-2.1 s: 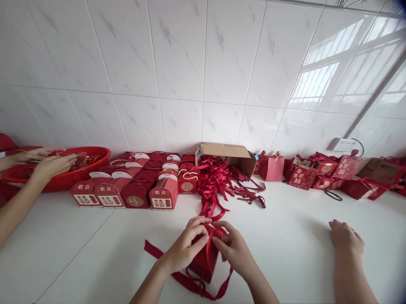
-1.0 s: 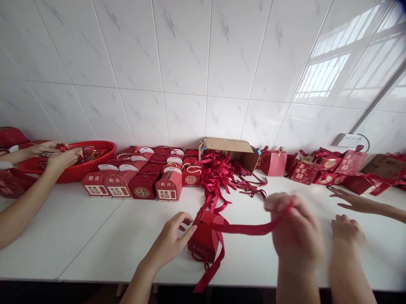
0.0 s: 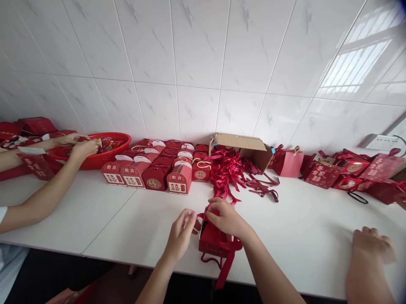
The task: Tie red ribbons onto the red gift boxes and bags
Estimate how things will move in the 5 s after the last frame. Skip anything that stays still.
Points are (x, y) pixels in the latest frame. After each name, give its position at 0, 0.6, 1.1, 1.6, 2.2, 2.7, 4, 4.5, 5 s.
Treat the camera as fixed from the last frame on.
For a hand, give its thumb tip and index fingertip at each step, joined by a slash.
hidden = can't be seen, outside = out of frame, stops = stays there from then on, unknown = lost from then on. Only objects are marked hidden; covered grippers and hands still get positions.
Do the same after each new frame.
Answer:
red satin ribbon: (228, 247) (222, 220) (228, 225) (219, 220) (220, 222) (218, 225) (220, 227) (220, 225) (224, 224)
left hand: (197, 214)/(196, 224) (168, 217)/(163, 220) (202, 214)/(204, 222) (189, 210)/(185, 217) (196, 219)/(190, 229) (199, 223)/(196, 234) (204, 228)/(201, 240) (196, 219)/(192, 223) (200, 250)/(203, 248)
right hand: (207, 214)/(207, 222) (241, 225)/(237, 220) (235, 230)/(238, 241) (244, 226)/(246, 231) (255, 233)/(262, 243) (250, 239)/(253, 244) (243, 248)/(235, 247) (250, 233)/(247, 240) (245, 253)/(236, 246)

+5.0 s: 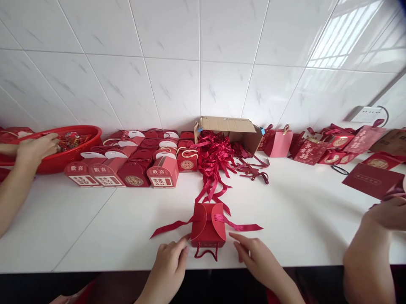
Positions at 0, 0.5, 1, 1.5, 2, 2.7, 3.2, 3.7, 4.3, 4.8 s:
red gift box with cord handle: (209, 225) (209, 225) (209, 225) (209, 225) (209, 225) (208, 223) (208, 226) (209, 240) stops
red satin ribbon: (213, 218) (213, 218) (213, 218) (213, 218) (213, 216) (209, 217) (208, 218) (211, 215) (216, 221) (219, 225)
left hand: (189, 248)/(194, 245) (113, 248)/(126, 210) (146, 225)/(141, 241) (182, 241)/(182, 263) (182, 220)/(186, 208) (179, 220)/(180, 230) (194, 223)/(187, 241) (166, 210)/(166, 220) (185, 186)/(177, 205) (198, 171)/(193, 167)
right hand: (237, 243)/(228, 236) (278, 237)/(267, 208) (271, 227)/(278, 229) (229, 237)/(219, 232) (237, 216)/(224, 218) (239, 217)/(240, 228) (222, 219)/(228, 232) (251, 211)/(247, 212) (262, 178)/(257, 182) (250, 174)/(247, 182)

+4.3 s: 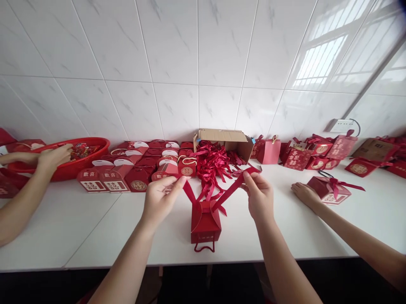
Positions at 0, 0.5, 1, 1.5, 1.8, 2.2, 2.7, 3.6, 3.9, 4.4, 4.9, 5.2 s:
red satin ribbon: (211, 206) (212, 205) (213, 205) (215, 206) (214, 206) (213, 201) (213, 190) (210, 186) (207, 205) (209, 215) (204, 215) (204, 215)
left hand: (187, 179)/(181, 195) (196, 167)/(193, 165) (191, 165)/(192, 168) (197, 169)/(194, 169) (193, 164)/(192, 164) (207, 168)/(204, 165) (213, 180)/(208, 164) (195, 183)/(192, 161) (159, 199)/(151, 182) (171, 216)/(170, 211) (196, 213)/(195, 206) (198, 213)/(195, 205)
right hand: (245, 174)/(243, 178) (234, 168)/(233, 175) (233, 166)/(233, 172) (238, 165)/(238, 171) (239, 164)/(237, 171) (221, 166)/(220, 173) (218, 176)/(209, 179) (233, 183)/(224, 178) (259, 205)/(256, 211) (245, 217)/(246, 208) (208, 225)/(208, 196) (208, 224)/(211, 196)

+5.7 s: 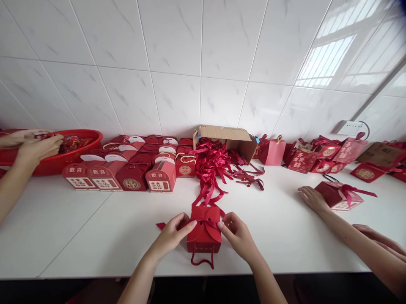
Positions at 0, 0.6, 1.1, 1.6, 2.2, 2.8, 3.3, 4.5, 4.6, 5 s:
left hand: (196, 221)/(190, 229) (196, 223)/(191, 228) (192, 216)/(182, 229) (192, 218)/(183, 229) (199, 222)/(195, 211) (207, 214)/(205, 196) (195, 215)/(191, 219) (205, 250)/(208, 210) (204, 237)/(207, 207) (206, 223)/(208, 215)
right hand: (219, 223)/(223, 226) (223, 221)/(227, 234) (224, 222)/(229, 235) (228, 221)/(230, 235) (232, 220)/(230, 230) (213, 221)/(209, 218) (211, 217)/(208, 222) unknown

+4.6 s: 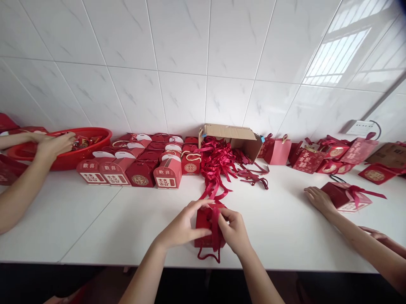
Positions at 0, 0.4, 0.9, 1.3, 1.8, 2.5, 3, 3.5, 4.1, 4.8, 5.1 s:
red gift box with cord handle: (209, 227) (210, 229) (210, 228) (211, 229) (213, 227) (211, 229) (212, 229) (215, 230) (219, 237) stops
red satin ribbon: (216, 216) (217, 217) (216, 215) (223, 209) (218, 206) (212, 209) (214, 209) (216, 209) (222, 222) stops
left hand: (211, 230)/(213, 202) (213, 218)/(214, 210) (209, 213)/(211, 209) (224, 202)/(226, 203) (216, 210)/(217, 208) (208, 211)/(211, 212) (214, 207)/(216, 209) (212, 215)/(216, 216) (214, 216)/(220, 218) (216, 207)/(221, 213) (213, 205)/(218, 210)
right hand: (215, 210)/(214, 226) (216, 211)/(213, 223) (217, 212)/(210, 217) (216, 211)/(216, 221) (218, 207)/(217, 221) (215, 214)/(212, 211) (213, 216)/(211, 223) (218, 215)/(214, 219) (232, 227)/(225, 213) (230, 228)/(215, 226) (235, 225)/(216, 216)

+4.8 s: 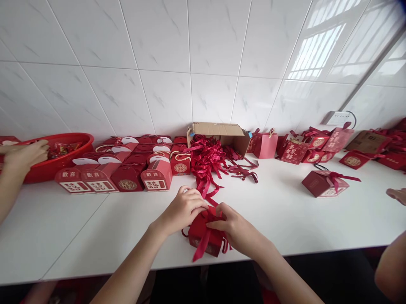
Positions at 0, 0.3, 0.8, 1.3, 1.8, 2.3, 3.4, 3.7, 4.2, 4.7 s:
red satin ribbon: (209, 220) (209, 218) (209, 223) (209, 229) (208, 226) (208, 227) (209, 224) (208, 224) (207, 226) (211, 225)
left hand: (204, 206)/(209, 212) (201, 204)/(207, 209) (203, 224)/(207, 221) (203, 230)/(204, 230) (203, 227)/(205, 229) (202, 224)/(201, 225) (213, 220)/(208, 222) (211, 220)/(207, 222) (210, 222)/(208, 222) (210, 224)/(207, 221)
right hand: (219, 225)/(204, 225) (224, 222)/(204, 215) (217, 223)/(204, 228) (218, 222)/(207, 227) (220, 223)/(208, 222) (217, 230)/(204, 232) (222, 223)/(215, 221) (220, 222)/(216, 215) (218, 220)/(218, 212) (225, 214)/(228, 215)

